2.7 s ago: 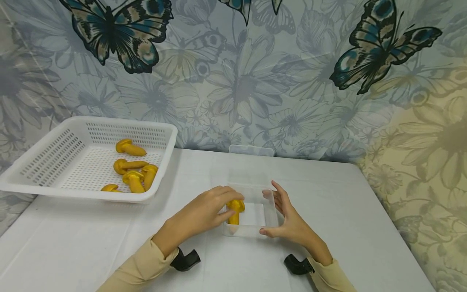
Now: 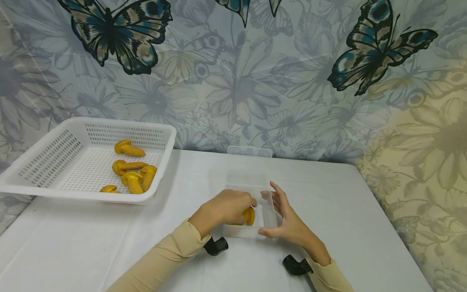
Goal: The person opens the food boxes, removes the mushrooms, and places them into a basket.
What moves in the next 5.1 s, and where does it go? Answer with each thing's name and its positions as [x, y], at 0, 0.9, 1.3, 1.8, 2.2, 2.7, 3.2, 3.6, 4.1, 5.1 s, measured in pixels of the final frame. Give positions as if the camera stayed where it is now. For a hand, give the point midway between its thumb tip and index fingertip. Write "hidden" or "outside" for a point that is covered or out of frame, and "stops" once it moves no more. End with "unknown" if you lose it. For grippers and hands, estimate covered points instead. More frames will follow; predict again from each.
yellow mushroom: [244, 217] [236, 214] [232, 211] [228, 207] [223, 206] [212, 197] [176, 170] [155, 165] [147, 166] [136, 174]
left hand: [254, 216] [252, 215] [248, 210] [238, 206] [230, 205] [217, 195] [179, 170] [158, 165] [148, 164] [139, 174]

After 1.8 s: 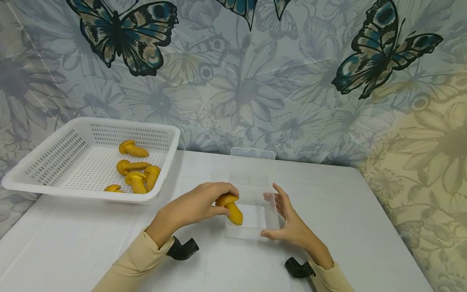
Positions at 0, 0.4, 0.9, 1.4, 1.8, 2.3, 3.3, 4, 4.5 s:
yellow mushroom: [231, 208] [226, 208] [216, 198] [179, 171] [159, 166] [151, 166] [140, 174] [140, 176] [140, 182]
left hand: [241, 208] [233, 206] [220, 196] [182, 170] [162, 165] [152, 165] [143, 174] stops

